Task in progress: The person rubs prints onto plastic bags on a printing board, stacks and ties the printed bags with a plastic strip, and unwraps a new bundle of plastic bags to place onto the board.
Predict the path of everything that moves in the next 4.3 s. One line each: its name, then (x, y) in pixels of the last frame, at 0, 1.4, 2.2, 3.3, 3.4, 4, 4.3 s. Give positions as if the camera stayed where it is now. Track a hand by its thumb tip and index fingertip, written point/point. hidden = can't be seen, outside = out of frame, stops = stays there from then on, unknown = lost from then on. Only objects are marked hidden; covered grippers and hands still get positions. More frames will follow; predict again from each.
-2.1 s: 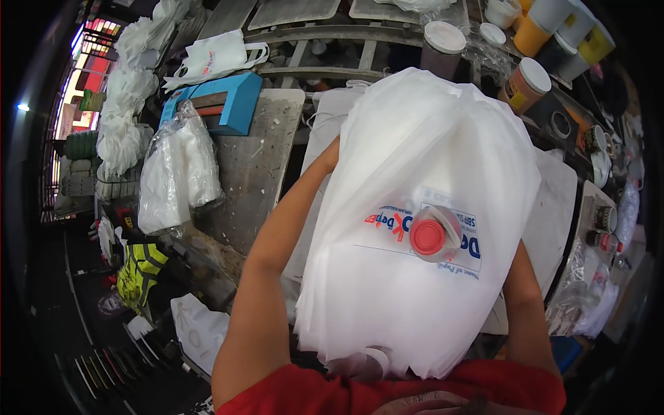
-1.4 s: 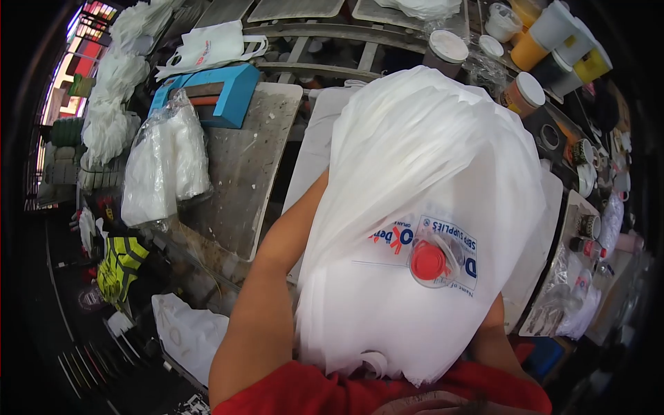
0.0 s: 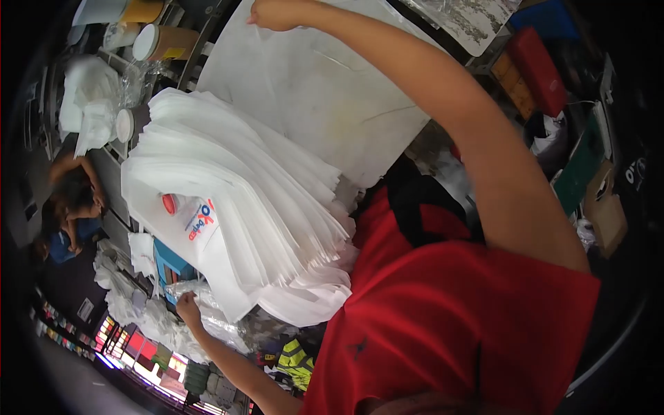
clear bottle with red cap: (174, 204) hidden outside (314, 49) stops
thin plastic tying strip: hidden hidden (310, 73) (109, 347) (117, 351) (121, 324) (133, 331)
left hand: (191, 290)/(193, 294) (157, 270)/(149, 256) (141, 279)/(138, 269) (94, 381)/(95, 369) (97, 390)/(93, 370) (124, 339)/(126, 317) (171, 339)/(172, 329)
right hand: (250, 31)/(266, 27) (162, 233)/(147, 208) (334, 8)/outside (84, 350)/(83, 344) (98, 349)/(92, 341) (106, 333)/(109, 331) (106, 322)/(110, 334)

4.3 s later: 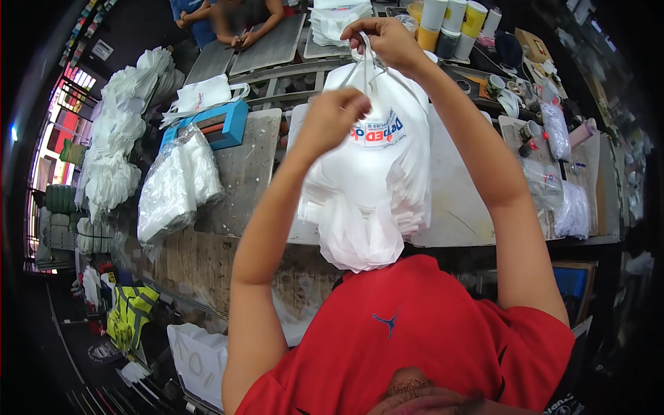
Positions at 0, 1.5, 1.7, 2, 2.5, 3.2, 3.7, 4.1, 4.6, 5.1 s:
thin plastic tying strip: (366, 64) (334, 94) (328, 96) (323, 95) (332, 85) (327, 92) (362, 120) (364, 117) (348, 101) (345, 92)
left hand: (368, 100)/(363, 102) (318, 105)/(332, 76) (303, 109)/(317, 81) (311, 114)/(318, 81) (317, 106)/(308, 75) (220, 107)/(226, 119) (334, 113)/(344, 105) (325, 124)/(324, 128) (331, 95)/(346, 86) (348, 87)/(347, 95)
right hand: (365, 40)/(343, 36) (329, 86)/(326, 92) (327, 85)/(327, 92) (323, 100)/(325, 107) (332, 89)/(326, 93) (409, 55)/(400, 57) (374, 92)/(371, 93) (382, 77)/(376, 86) (277, 22)/(279, 31) (341, 71)/(341, 84)

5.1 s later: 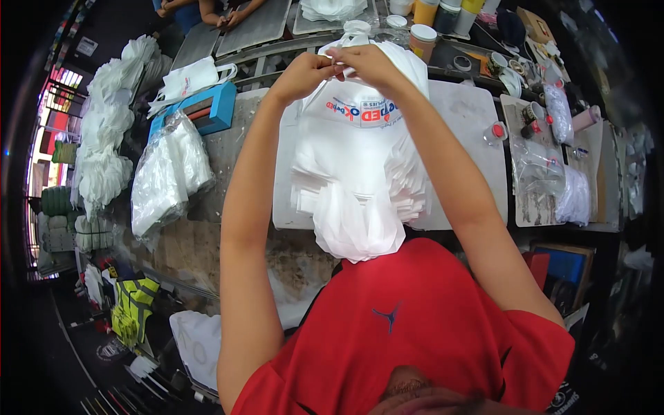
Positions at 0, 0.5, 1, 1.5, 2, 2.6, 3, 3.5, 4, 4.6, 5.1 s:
thin plastic tying strip: (337, 71) (341, 99) (356, 125) (359, 129) (355, 127) (359, 126) (364, 129) (387, 124) (378, 122) (372, 128) (362, 126)
left hand: (340, 65)/(339, 74) (304, 94)/(306, 95) (343, 138)/(320, 106) (305, 132)/(295, 141) (278, 122)/(273, 133) (305, 113)/(297, 139) (306, 118)/(301, 125) (358, 99)/(354, 104) (327, 106)/(324, 111) (351, 104)/(352, 102) (322, 95)/(321, 97)
right hand: (332, 47)/(333, 61) (382, 60)/(375, 69) (391, 97)/(392, 108) (426, 107)/(418, 112) (440, 116)/(434, 118) (440, 117)/(432, 120) (440, 117)/(432, 120) (439, 115)/(433, 119) (445, 101)/(440, 106) (393, 111)/(393, 112) (404, 118)/(402, 116)

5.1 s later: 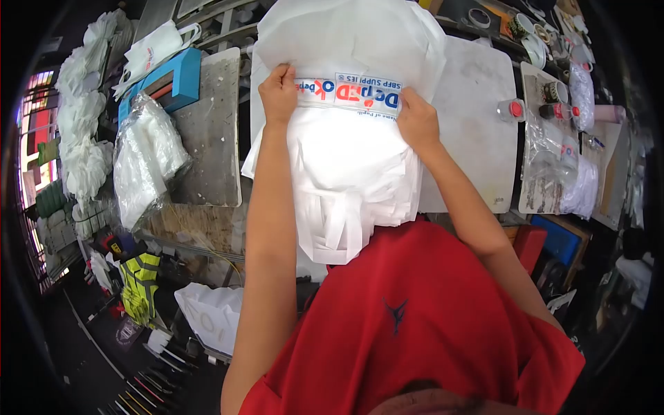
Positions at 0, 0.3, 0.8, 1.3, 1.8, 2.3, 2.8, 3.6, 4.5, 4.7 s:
thin plastic tying strip: (348, 107) (338, 106) (351, 109) (370, 114) (368, 116) (317, 90) (318, 100) (323, 103) (330, 122) (332, 120)
left hand: (293, 67)/(293, 68) (282, 66)/(286, 73) (311, 79)/(297, 93) (323, 70)/(326, 82) (343, 93)/(338, 101) (333, 105)/(340, 106) (336, 100)/(343, 111) (328, 92)/(330, 94) (321, 117)/(318, 116) (323, 117)/(327, 115)
right hand: (404, 97)/(401, 93) (398, 111)/(392, 107) (401, 115)/(393, 108) (415, 91)/(413, 94) (434, 61)/(424, 72) (271, 25)/(269, 22) (322, 98)/(332, 91) (335, 111)/(337, 103) (337, 116)/(337, 113) (336, 114)/(338, 112)

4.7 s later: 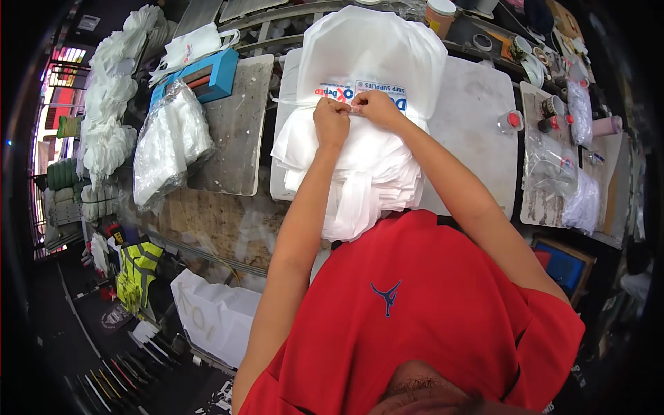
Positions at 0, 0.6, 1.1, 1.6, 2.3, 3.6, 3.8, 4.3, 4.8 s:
stack of white printed bags: (359, 122) (359, 122) (359, 122) (359, 122) (352, 126) (310, 130) (281, 125) (207, 161) (202, 138)
thin plastic tying strip: (351, 109) (352, 110) (349, 110) (343, 109) (333, 111) (278, 127) (256, 124) (189, 139) hidden
left hand: (343, 107)/(347, 106) (351, 110)/(346, 111) (347, 124)/(343, 126) (343, 126)/(335, 125) (276, 214)/(276, 213) (286, 186)/(274, 164) (281, 194)/(255, 176) (192, 239)/(201, 227) (189, 268)/(193, 266)
right hand: (354, 107)/(356, 105) (357, 108)/(356, 106) (366, 86)/(362, 85) (389, 55)/(385, 50) (339, 107)/(346, 102) (300, 100)/(312, 98) (269, 94)/(279, 90) (183, 96)/(188, 93) (184, 77)/(190, 74)

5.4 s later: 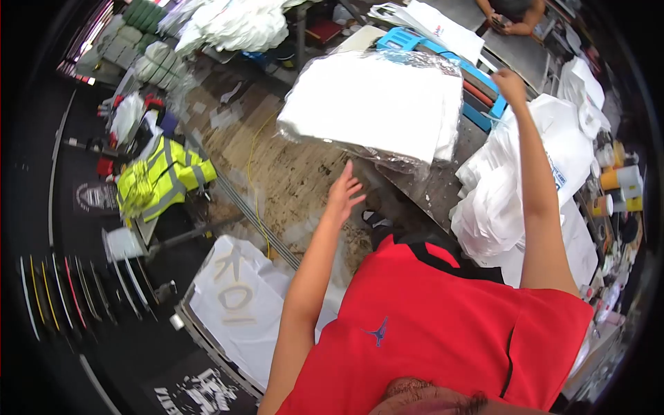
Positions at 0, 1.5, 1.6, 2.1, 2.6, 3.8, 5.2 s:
plastic-wrapped bundle of white bags: (363, 107) (251, 361) (248, 382) (225, 410) (247, 340) (267, 300) (243, 346)
plastic-wrapped bundle of white bags: (448, 114) (202, 223) (190, 273) (252, 310) stops
left hand: (347, 165)/(353, 174) (269, 400)/(257, 386) outside outside (261, 334)/(264, 337) (311, 381)/(317, 371) (237, 309)/(227, 309)
right hand: (492, 76)/(497, 77) (225, 159)/(212, 96) (172, 213)/(155, 165) (251, 285)/(264, 278) (185, 289)/(202, 290) (205, 266)/(211, 264) (222, 299)/(229, 299)

